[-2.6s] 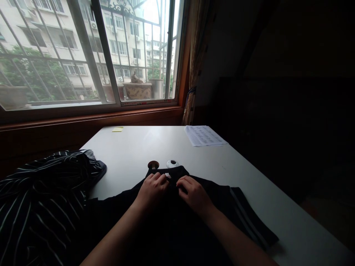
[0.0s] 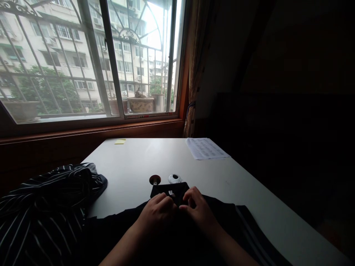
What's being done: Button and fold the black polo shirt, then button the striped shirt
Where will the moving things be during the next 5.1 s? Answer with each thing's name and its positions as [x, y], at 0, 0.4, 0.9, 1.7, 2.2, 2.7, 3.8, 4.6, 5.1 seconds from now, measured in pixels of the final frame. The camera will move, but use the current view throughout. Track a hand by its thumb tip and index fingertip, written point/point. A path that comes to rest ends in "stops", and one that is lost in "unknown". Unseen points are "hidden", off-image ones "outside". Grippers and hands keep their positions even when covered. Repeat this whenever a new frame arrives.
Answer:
black polo shirt: [177, 241] [178, 241] [177, 242] [177, 243] [176, 248] [176, 248] [176, 249] stops
left hand: [175, 207]/[173, 213] [173, 207]/[171, 211] [173, 206]/[174, 209] [177, 203]/[177, 205] [174, 205]/[174, 205] [173, 205]/[174, 204] [170, 209]/[175, 206] [171, 207]/[172, 203] [169, 208]/[174, 208]
right hand: [182, 204]/[185, 203] [180, 205]/[182, 210] [179, 205]/[179, 207] [178, 205]/[177, 207] [178, 206]/[176, 207] [180, 208]/[178, 205] [182, 209]/[178, 209] stops

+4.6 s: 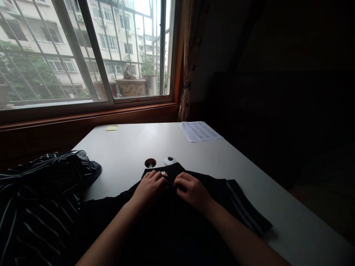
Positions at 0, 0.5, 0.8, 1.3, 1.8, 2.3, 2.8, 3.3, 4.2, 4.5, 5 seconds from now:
left hand: [166, 187]/[168, 183] [164, 187]/[170, 187] [163, 187]/[168, 185] [164, 188]/[172, 186] [164, 187]/[167, 187] [166, 186]/[168, 186] [167, 187]/[169, 186] [165, 190]/[169, 191] [168, 194]/[173, 191] stops

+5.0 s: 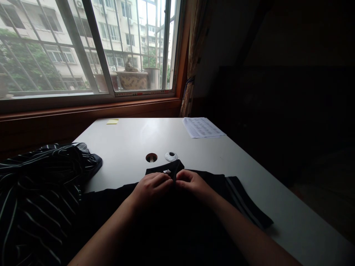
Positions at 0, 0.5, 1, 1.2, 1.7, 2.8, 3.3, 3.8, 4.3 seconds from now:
left hand: [170, 187]/[173, 184] [168, 181]/[171, 179] [165, 176]/[165, 176] [166, 175]/[165, 174] [168, 173]/[166, 173] [167, 175]/[164, 175] stops
right hand: [175, 183]/[176, 182] [175, 180]/[172, 178] [174, 179]/[168, 174] stops

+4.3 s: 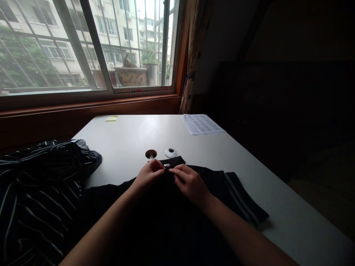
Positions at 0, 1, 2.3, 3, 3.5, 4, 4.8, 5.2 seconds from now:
left hand: [166, 170]/[163, 169] [167, 171]/[162, 168] [168, 175]/[166, 158] [169, 175]/[168, 161] [169, 175]/[168, 162] [161, 168]/[165, 167] [159, 176]/[156, 169] [157, 174]/[154, 169]
right hand: [176, 175]/[167, 170] [176, 176]/[170, 171] [173, 180]/[171, 177] [172, 179]/[171, 178] [173, 180]/[172, 179] [178, 173]/[175, 172] [175, 176]/[171, 176] [175, 178]/[169, 176]

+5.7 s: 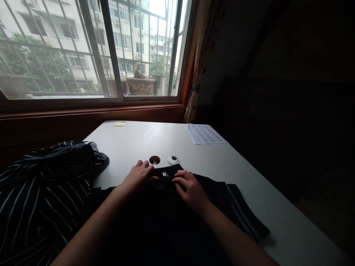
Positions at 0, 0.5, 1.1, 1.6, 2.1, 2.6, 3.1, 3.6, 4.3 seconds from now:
black polo shirt: [172, 225] [172, 224] [172, 226] [171, 228] [173, 235] [175, 238] [178, 239] [175, 231] [175, 229]
left hand: [157, 179]/[154, 174] [151, 169]/[154, 165] [160, 182]/[169, 174] [163, 187]/[170, 172] [162, 187]/[168, 186] [165, 195]/[169, 180] [193, 190]/[197, 181] [192, 181]/[195, 171] [195, 183]/[197, 172]
right hand: [178, 184]/[172, 182] [177, 184]/[171, 180] [175, 189]/[170, 175] [190, 184]/[186, 172] [218, 186]/[212, 177] [246, 199]/[259, 204] [214, 191]/[207, 180] [210, 195]/[205, 178] [228, 189]/[221, 175]

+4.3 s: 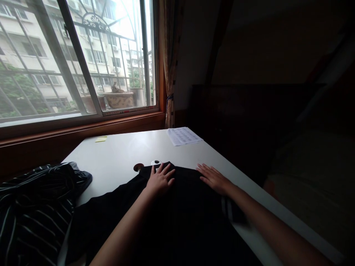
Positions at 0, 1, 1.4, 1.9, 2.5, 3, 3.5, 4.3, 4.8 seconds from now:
black polo shirt: [163, 225] [164, 235] [165, 237] [163, 235] [156, 228] [160, 229] [161, 230] [159, 224] [156, 212]
left hand: [175, 180]/[176, 170] [157, 176]/[163, 175] [144, 206]/[147, 190] [132, 183]/[133, 178] [117, 198]/[120, 184] [90, 203]/[103, 187] [105, 201]/[120, 187] [143, 181]/[140, 175] [141, 173]/[139, 166]
right hand: [202, 178]/[196, 168] [208, 181]/[203, 172] [206, 177]/[202, 170] [162, 173]/[160, 167] [142, 167]/[139, 165] [150, 172]/[145, 163] [188, 185]/[182, 176] [166, 176]/[166, 169] [161, 168]/[163, 162]

